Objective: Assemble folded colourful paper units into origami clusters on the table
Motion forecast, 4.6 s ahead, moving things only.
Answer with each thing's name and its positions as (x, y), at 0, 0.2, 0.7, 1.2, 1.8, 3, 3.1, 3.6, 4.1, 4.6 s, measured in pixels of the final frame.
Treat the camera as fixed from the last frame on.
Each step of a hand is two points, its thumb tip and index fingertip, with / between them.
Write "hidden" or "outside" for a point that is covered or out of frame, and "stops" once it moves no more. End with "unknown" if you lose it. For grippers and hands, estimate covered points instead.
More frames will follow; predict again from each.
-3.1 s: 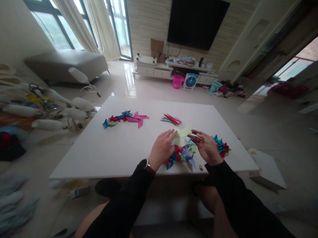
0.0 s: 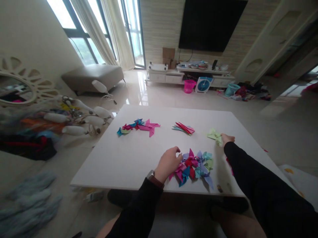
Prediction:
large pink paper pinwheel: (150, 127) (150, 127) (150, 127) (149, 129) (184, 146) (190, 158) (190, 158) (193, 157) stops
left hand: (181, 154)/(181, 152) (179, 154)/(180, 151) (170, 145)/(173, 143) (166, 144)/(169, 142) (162, 140)/(163, 143) (192, 161)/(190, 156) (193, 161)/(191, 156) (191, 160)/(190, 156) (189, 157)/(190, 156) (189, 155)/(189, 156)
right hand: (219, 135)/(225, 132) (208, 129)/(211, 126) (156, 133)/(153, 130) (153, 132)/(151, 131) (190, 150)/(185, 147) (196, 164)/(189, 159) (196, 164)/(189, 159) (196, 164)/(188, 160) (196, 164)/(188, 159) (191, 165)/(186, 159)

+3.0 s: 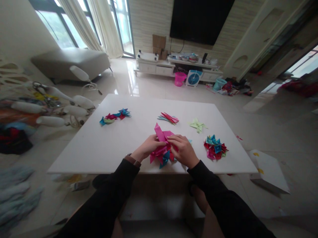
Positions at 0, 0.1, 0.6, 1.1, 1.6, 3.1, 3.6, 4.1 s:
large pink paper pinwheel: (163, 139) (163, 139) (165, 137) (163, 137) (162, 137) (170, 145) (187, 132) (197, 124)
left hand: (168, 144)/(168, 140) (169, 144)/(168, 140) (167, 143)/(168, 140) (166, 141)/(167, 140) (166, 139)/(166, 140) (167, 148)/(167, 143) (160, 137)/(161, 134) (160, 139)/(161, 137)
right hand: (171, 146)/(165, 142) (171, 146)/(165, 142) (171, 146)/(164, 143) (171, 146)/(164, 142) (167, 148)/(163, 142) (172, 148)/(176, 150) unknown

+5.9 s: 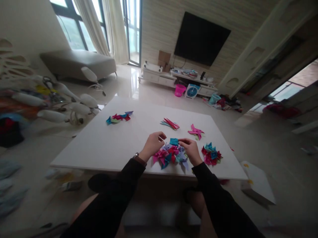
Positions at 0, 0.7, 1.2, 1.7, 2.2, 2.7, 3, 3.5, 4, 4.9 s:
medium blue paper pinwheel: (174, 141) (182, 136) (182, 140) (181, 140) (180, 139) (180, 141) (183, 139) (183, 139) (159, 136) (161, 142)
left hand: (163, 142)/(166, 139) (178, 138)/(177, 138) (179, 139)/(174, 138) (176, 139)/(173, 137) (176, 137)/(172, 135) (175, 139)/(172, 137) (174, 137)/(172, 137) (179, 140)/(176, 139) (153, 138)/(152, 138) (155, 141)/(156, 142)
right hand: (178, 142)/(178, 141) (187, 139)/(185, 136) (179, 145)/(180, 141) (179, 145)/(181, 141) (179, 144)/(181, 141) (179, 143)/(179, 141) (181, 141)/(182, 141) (181, 142)/(182, 142) (182, 142)/(182, 142) (191, 146)/(190, 146)

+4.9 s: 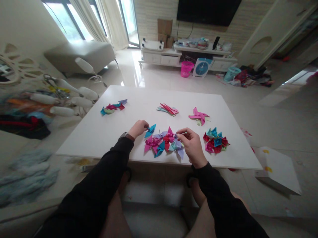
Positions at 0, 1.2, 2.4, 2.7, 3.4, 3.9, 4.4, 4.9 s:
small green paper pinwheel: (109, 110) (106, 110) (171, 127) (168, 126) (180, 121) (162, 133) (169, 131) (216, 141)
left hand: (147, 130)/(149, 130) (114, 121)/(113, 118) (168, 146)/(175, 135) (165, 144)/(172, 134) (161, 140)/(166, 134) (164, 135)/(163, 133) (162, 134)/(161, 132) (160, 135)/(160, 133)
right hand: (177, 134)/(176, 135) (160, 134)/(161, 134) (175, 133)/(174, 129) (172, 132)/(171, 128) (179, 122)/(179, 124) (164, 134)/(164, 135) (173, 133)/(171, 134) (217, 143)/(217, 143)

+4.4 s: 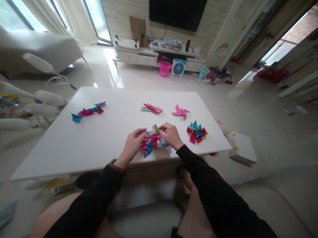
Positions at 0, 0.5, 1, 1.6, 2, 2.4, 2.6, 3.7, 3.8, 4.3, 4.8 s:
small green paper pinwheel: (156, 129) (197, 132) (194, 133) stops
small teal paper pinwheel: (76, 118) (76, 118) (76, 118) (76, 118) (76, 118) (76, 120) (76, 121) (146, 121) (146, 121) (143, 124) (147, 126)
left hand: (150, 133)/(148, 131) (148, 134)/(147, 132) (148, 135)/(149, 134) (108, 132)/(108, 133) (83, 128)/(78, 129) unknown
right hand: (160, 130)/(158, 132) (199, 133)/(199, 133) (173, 122)/(174, 112) (151, 134)/(147, 133) (154, 135)/(151, 134) (152, 134)/(148, 134) (151, 134)/(148, 135) (148, 125)/(151, 123) (147, 126)/(150, 124) (148, 128)/(147, 127) (150, 129)/(148, 128)

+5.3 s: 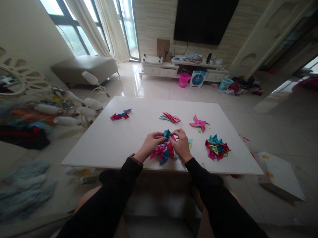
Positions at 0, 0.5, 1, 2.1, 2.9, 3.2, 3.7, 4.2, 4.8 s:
small teal paper pinwheel: (167, 134) (166, 134) (184, 131) (220, 149) stops
small red paper pinwheel: (126, 116) (126, 116) (126, 116) (126, 116) (126, 116) (135, 118) (160, 123) (172, 133) (167, 133)
left hand: (168, 138)/(167, 135) (169, 139)/(167, 137) (173, 146)/(170, 139) (156, 136)/(156, 132) unknown
right hand: (170, 136)/(169, 137) (169, 136)/(169, 138) (186, 133)/(186, 134) (189, 134)/(189, 133) (175, 136)/(175, 137) (174, 137)/(173, 138) (174, 134)/(173, 134) (174, 132)/(174, 133) (170, 133)/(173, 132)

